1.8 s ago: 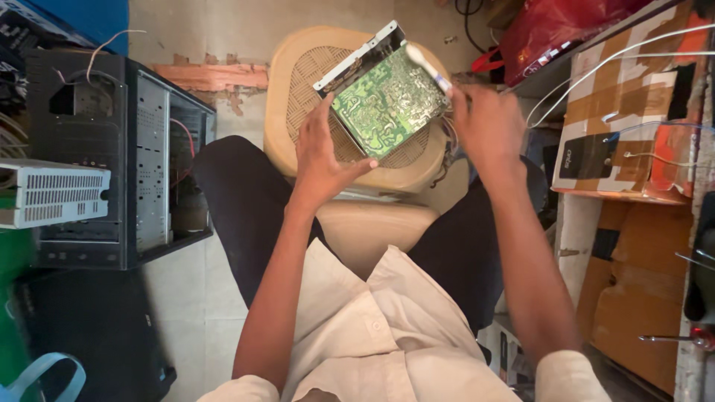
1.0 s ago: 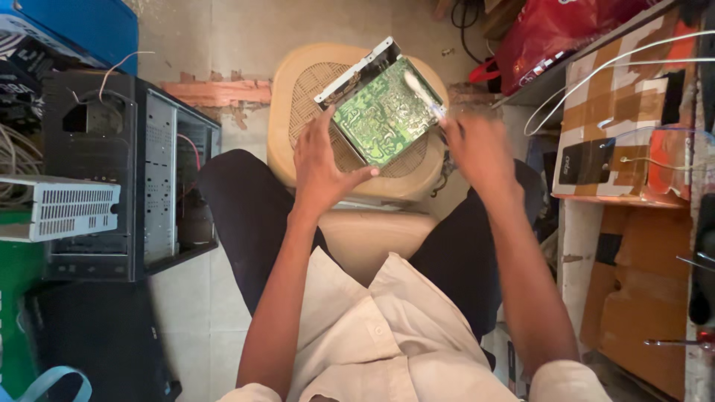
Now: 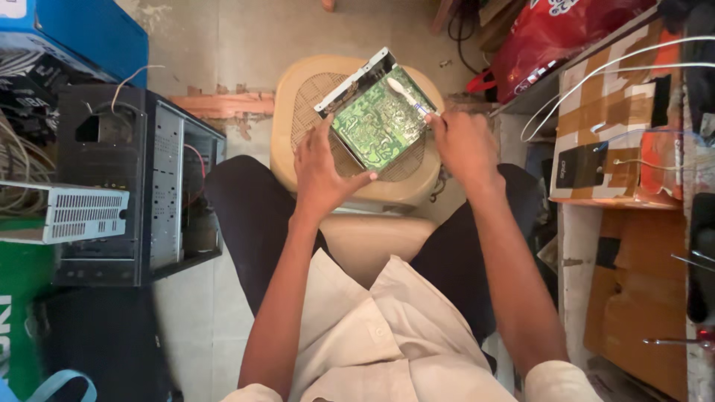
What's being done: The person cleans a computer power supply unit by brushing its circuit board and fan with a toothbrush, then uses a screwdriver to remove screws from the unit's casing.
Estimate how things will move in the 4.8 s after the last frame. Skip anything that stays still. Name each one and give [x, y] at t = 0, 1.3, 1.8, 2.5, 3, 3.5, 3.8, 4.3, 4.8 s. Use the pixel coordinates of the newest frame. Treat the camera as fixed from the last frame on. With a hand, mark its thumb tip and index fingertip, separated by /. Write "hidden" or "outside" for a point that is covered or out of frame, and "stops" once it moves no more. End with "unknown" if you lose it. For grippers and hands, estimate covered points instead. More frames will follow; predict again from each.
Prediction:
metal power supply unit: [380, 116] [390, 104] [388, 106] [346, 115] [331, 130] [333, 127] [338, 124] [345, 125] [344, 113]
white and blue toothbrush: [416, 104] [460, 162] [485, 166] [484, 171] [477, 168] [401, 175] [374, 172] [366, 201] [387, 188]
black cooling fan: hidden hidden [404, 153] [416, 118] [388, 131] [382, 119] [333, 110] [331, 97] [323, 77]
left hand: [374, 178]/[327, 116] [386, 155]/[355, 106] [364, 120]/[351, 126] [307, 143]/[325, 152] [318, 190]/[314, 179] [322, 184]/[322, 182] [319, 183]/[321, 181] [315, 145]/[310, 159] [300, 105]/[297, 127]
right hand: [429, 114]/[441, 124] [458, 183]/[449, 195] [471, 183]/[459, 195] [466, 186]/[456, 197] [476, 185]/[452, 197] [397, 202]/[384, 204] [390, 201]/[383, 203] [380, 215]/[381, 214] [392, 202]/[392, 204]

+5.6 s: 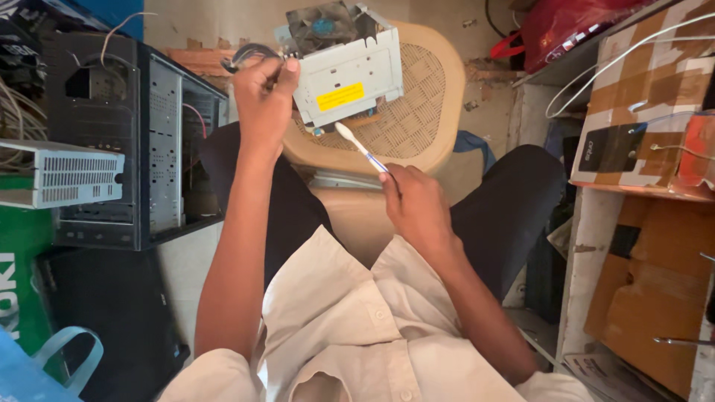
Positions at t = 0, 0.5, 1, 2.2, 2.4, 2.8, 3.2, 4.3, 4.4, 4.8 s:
metal power supply unit: [346, 74] [349, 75] [346, 77] [356, 94] stops
white and blue toothbrush: [366, 153] [376, 150] [398, 145] [456, 148] [460, 143] [457, 144] [452, 141] [469, 153] [503, 162] hidden
black cooling fan: [322, 27] [326, 27] [325, 33] [346, 87] [344, 86] [345, 65] [368, 94] [378, 106] stops
left hand: [295, 65]/[295, 89] [298, 67]/[298, 92] [300, 71]/[300, 95] [341, 132]/[293, 80] [341, 127]/[321, 51] [356, 92]/[324, 19] [373, 136]/[367, 78] [386, 130]/[372, 77] stops
right hand: [388, 179]/[388, 175] [399, 175]/[402, 167] [412, 166]/[418, 162] [445, 168]/[443, 177] [447, 166]/[444, 174] [445, 166]/[442, 173] [441, 166]/[439, 175] [470, 175]/[467, 170] [505, 180]/[500, 175] [714, 306]/outside

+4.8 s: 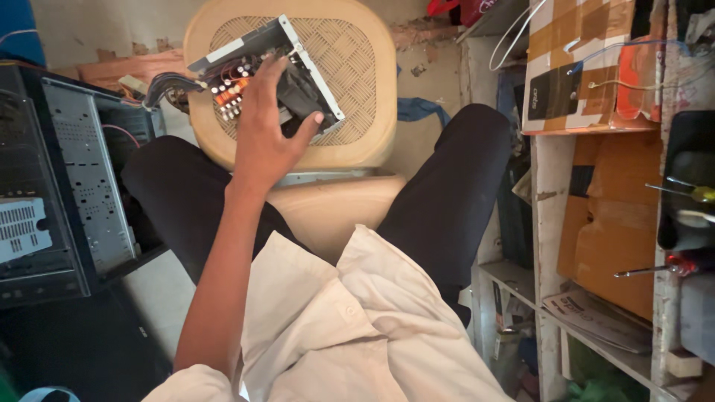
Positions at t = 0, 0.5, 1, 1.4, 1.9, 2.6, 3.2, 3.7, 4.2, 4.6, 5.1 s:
metal power supply unit: [266, 84] [266, 84] [269, 86] [271, 89] [269, 81] [259, 106] stops
black cooling fan: [302, 96] [299, 94] [298, 91] [297, 94] [291, 92] [278, 124] [282, 118] [286, 120] [283, 127] stops
left hand: [318, 118]/[281, 61] [317, 124]/[288, 56] [317, 123]/[291, 62] [315, 126]/[291, 57] [308, 132]/[278, 55] [272, 142]/[248, 111] [287, 141]/[260, 117] [288, 136]/[272, 125] [278, 140]/[264, 138] stops

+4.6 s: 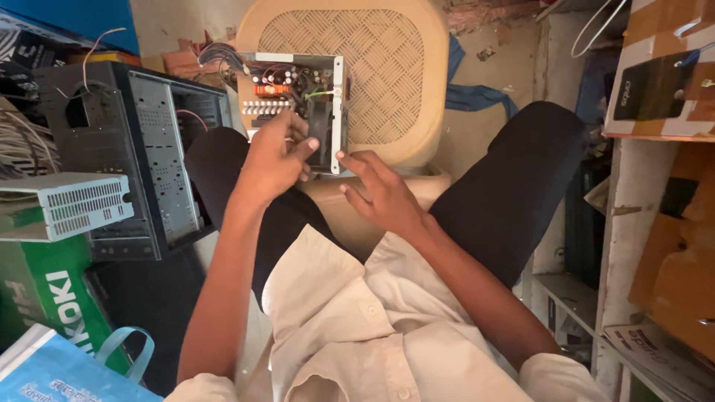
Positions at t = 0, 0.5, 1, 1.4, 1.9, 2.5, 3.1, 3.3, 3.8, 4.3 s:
metal power supply unit: [295, 109] [295, 110] [294, 111] [288, 105] [271, 108] [285, 106] [287, 114] [304, 127] [316, 144] [309, 145]
black cooling fan: [320, 127] [319, 128] [315, 131] [315, 123] [296, 130] [315, 128] [308, 136] [313, 152] [321, 171] [315, 172]
left hand: [313, 142]/[306, 137] [314, 146]/[303, 141] [305, 144]/[297, 137] [312, 140]/[301, 132] [274, 145]/[265, 127] [302, 155]/[269, 132] [309, 159]/[288, 132] [306, 173]/[292, 141] [312, 196]/[297, 153] [306, 195]/[290, 149]
right hand: [343, 189]/[338, 151] [342, 188]/[336, 151] [344, 187]/[337, 154] [339, 183]/[334, 149] [314, 152]/[296, 120] [327, 136]/[315, 115] [373, 159]/[371, 128] [360, 180]/[359, 125] [352, 202]/[346, 140] [350, 206]/[343, 140]

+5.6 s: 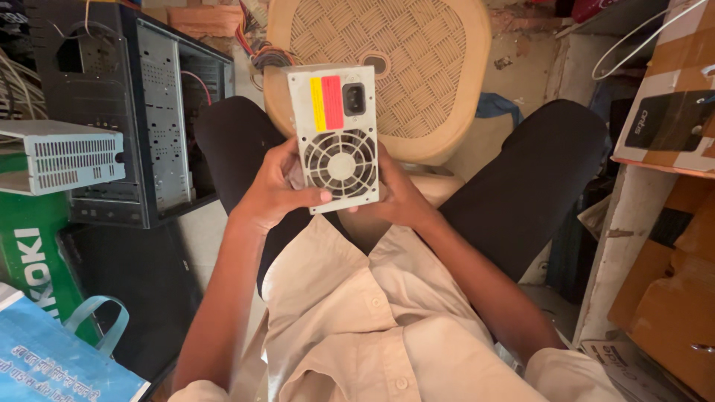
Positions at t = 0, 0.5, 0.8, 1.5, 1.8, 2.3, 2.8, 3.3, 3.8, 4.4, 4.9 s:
metal power supply unit: [335, 136] [323, 140] [311, 135] [311, 143] [312, 143] [310, 145] [315, 144] [312, 147] [138, 57] [357, 140] [369, 149]
black cooling fan: [341, 165] [331, 169] [324, 160] [325, 171] [327, 172] [326, 173] [331, 175] [326, 178] [104, 21] [333, 148] [348, 151]
left hand: [329, 198]/[331, 140] [326, 199]/[315, 134] [324, 192]/[299, 121] [327, 200]/[297, 126] [330, 201]/[295, 126] [318, 189]/[298, 130] [334, 187]/[300, 127] [321, 187]/[298, 132] [99, 48]/[63, 16] [322, 153]/[362, 117] [344, 158]/[351, 108]
right hand: [349, 211]/[359, 136] [346, 209]/[352, 136] [350, 203]/[354, 132] [349, 201]/[348, 135] [350, 200]/[347, 137] [354, 199]/[349, 138] [355, 199]/[349, 142] [344, 220]/[346, 142] [394, 176]/[380, 119] [413, 181]/[468, 118] [376, 141]/[380, 122]

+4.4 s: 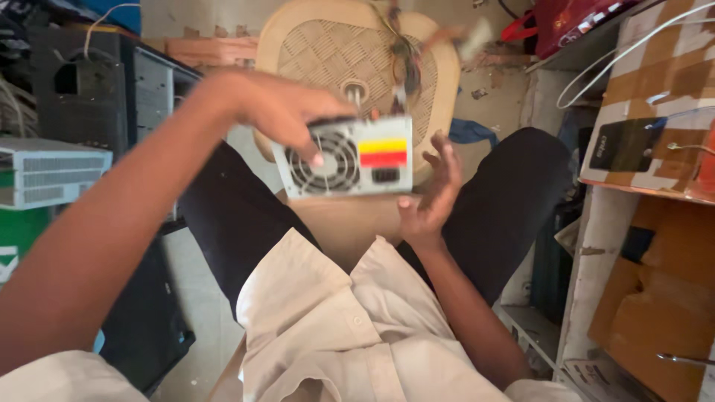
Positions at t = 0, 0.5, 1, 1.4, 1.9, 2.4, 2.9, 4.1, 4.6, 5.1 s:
metal power supply unit: [346, 156] [357, 164] [358, 167] [363, 127] [373, 130] [375, 132] [375, 132] [377, 132] [377, 133] [387, 136]
black cooling fan: [324, 163] [338, 166] [344, 166] [353, 127] [363, 131] [365, 132] [365, 133] [367, 133] [368, 134] [378, 137]
left hand: [314, 167]/[351, 136] [334, 172]/[342, 127] [350, 163]/[349, 92] [348, 172]/[312, 65] [355, 174]/[321, 71] [356, 175]/[323, 73] stops
right hand: [397, 193]/[446, 138] [364, 157]/[368, 141] [365, 169]/[352, 144] [375, 136]/[357, 100] [389, 95]/[374, 92] [385, 90]/[373, 95] [387, 94]/[374, 95] [391, 92]/[376, 92] stops

